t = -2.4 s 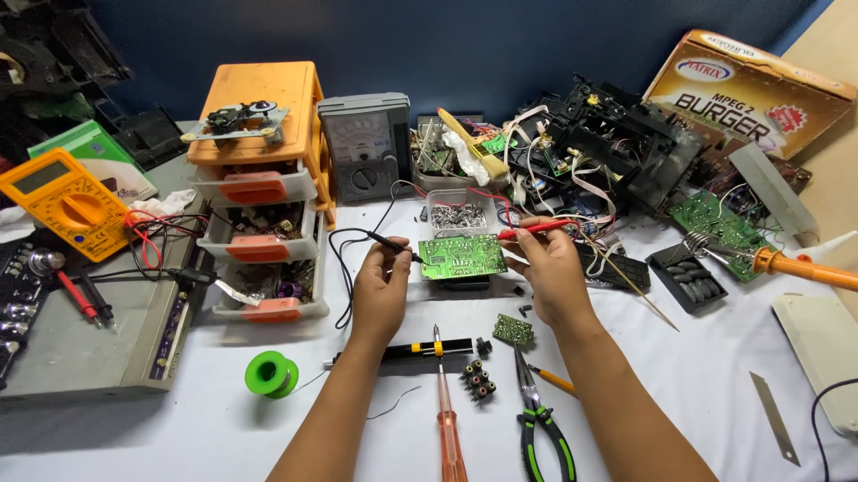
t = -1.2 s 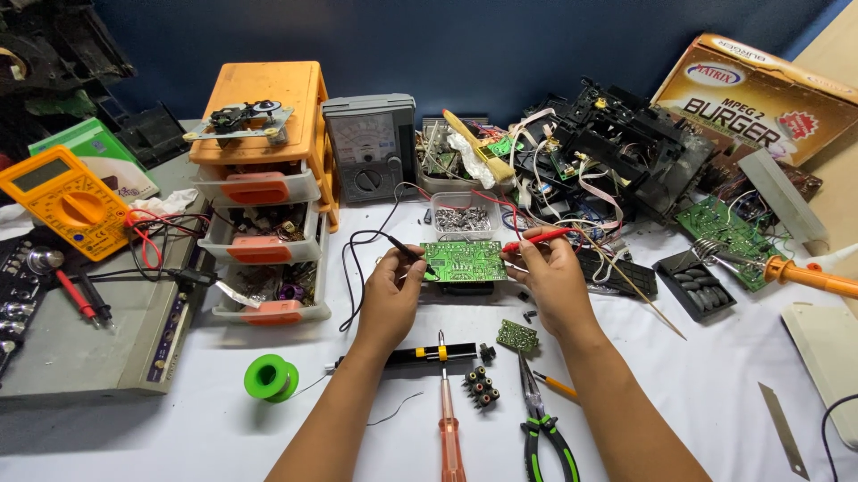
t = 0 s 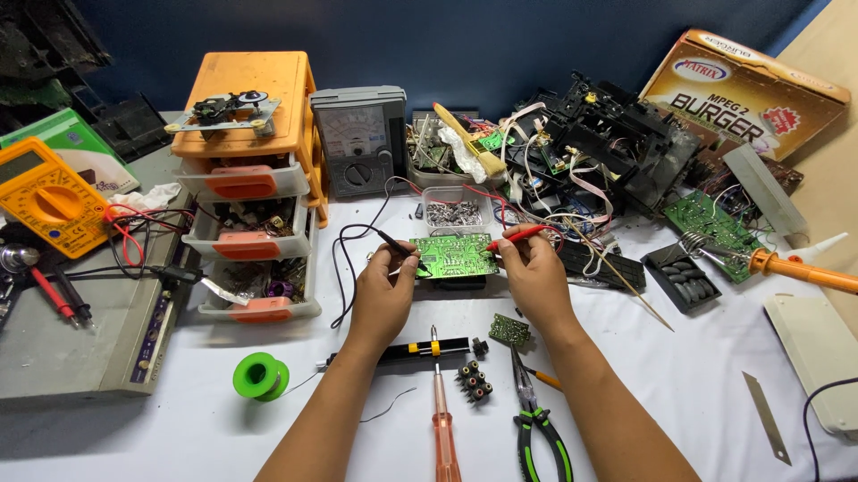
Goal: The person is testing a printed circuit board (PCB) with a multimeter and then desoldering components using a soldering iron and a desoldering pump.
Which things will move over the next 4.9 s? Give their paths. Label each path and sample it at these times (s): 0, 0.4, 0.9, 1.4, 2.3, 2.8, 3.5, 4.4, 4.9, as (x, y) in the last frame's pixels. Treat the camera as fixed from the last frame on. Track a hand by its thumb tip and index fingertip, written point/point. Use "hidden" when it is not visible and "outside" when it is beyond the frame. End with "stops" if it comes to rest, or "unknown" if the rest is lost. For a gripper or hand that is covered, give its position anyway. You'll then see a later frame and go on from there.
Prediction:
red multimeter probe: (516, 237) (516, 239) (517, 238) (509, 239) (513, 222) (536, 213) (625, 311) (597, 282) (526, 212)
right hand: (506, 241)/(504, 238) (505, 243)/(502, 239) (505, 243)/(501, 238) (495, 244)/(494, 240) (497, 231)/(496, 226) (516, 223)/(514, 214) (624, 317)/(615, 305) (592, 287)/(584, 272) (514, 216)/(514, 211)

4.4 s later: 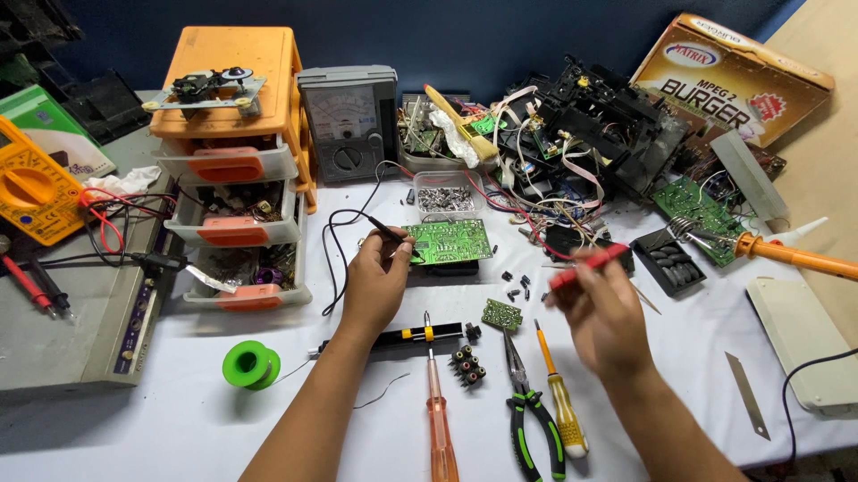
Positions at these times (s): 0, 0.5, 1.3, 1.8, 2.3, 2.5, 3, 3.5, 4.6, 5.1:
red multimeter probe: (589, 265) (518, 196) (516, 207) stops
right hand: (584, 270)/(576, 255) (507, 200)/(507, 195) (504, 210)/(502, 205) (502, 212)/(502, 208) stops

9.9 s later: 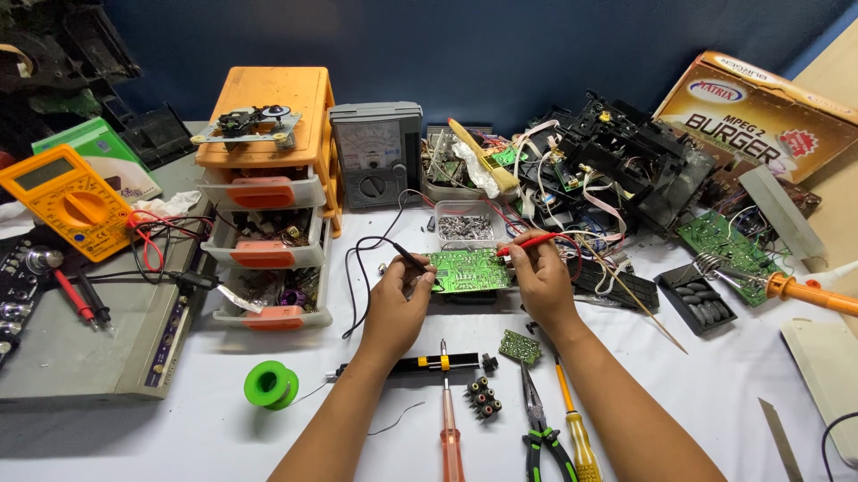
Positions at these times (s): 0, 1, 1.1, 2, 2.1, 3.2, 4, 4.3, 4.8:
red multimeter probe: (528, 244) (525, 242) (526, 243) (529, 243) (528, 243) (500, 273) (499, 271) (496, 271) (486, 270)
left hand: (430, 275)/(430, 266) (431, 275)/(429, 265) (431, 275)/(431, 265) (430, 275)/(430, 265) (430, 275)/(430, 265) (447, 280)/(441, 266) (446, 285)/(437, 265) (452, 290)/(441, 271) (454, 294)/(452, 270)
right hand: (516, 247)/(514, 245) (514, 246)/(513, 244) (514, 245)/(514, 243) (516, 245)/(516, 243) (518, 246)/(517, 244) (484, 283)/(485, 276) (488, 280)/(489, 271) (482, 281)/(482, 269) (469, 292)/(467, 296)

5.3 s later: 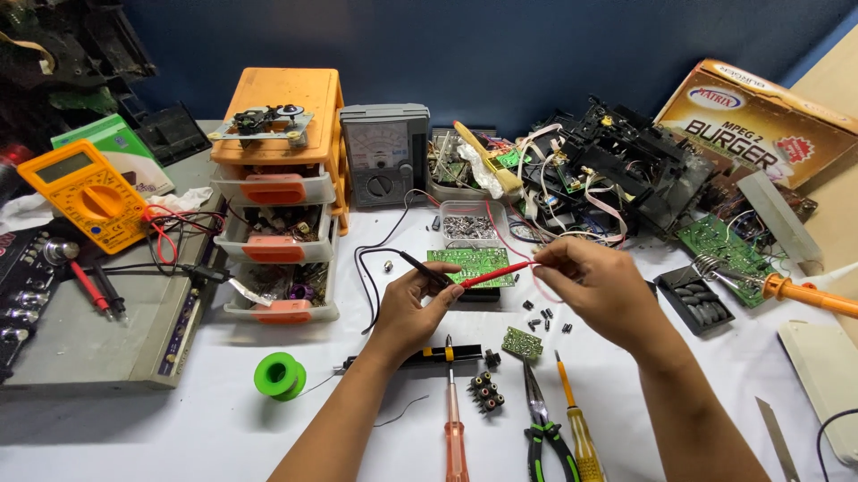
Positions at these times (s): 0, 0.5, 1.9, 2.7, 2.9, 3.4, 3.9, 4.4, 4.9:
black multimeter probe: (425, 269) (425, 273) (421, 270) (393, 247) (403, 252) (414, 254) (420, 255) stops
red multimeter probe: (495, 273) (492, 280) (491, 264) (547, 237) (548, 237) (546, 240) stops
left hand: (461, 289)/(460, 266) (456, 289)/(457, 268) (459, 283)/(456, 262) (413, 256)/(429, 250) (424, 260)/(433, 249) (437, 266)/(443, 262) stops
right hand: (540, 275)/(537, 264) (541, 279)/(530, 278) (474, 271)/(461, 262) (533, 241)/(523, 239) (535, 239)/(525, 237) (533, 241)/(524, 240) (533, 241)/(524, 241) (535, 241)/(526, 239) (530, 243)/(520, 244)

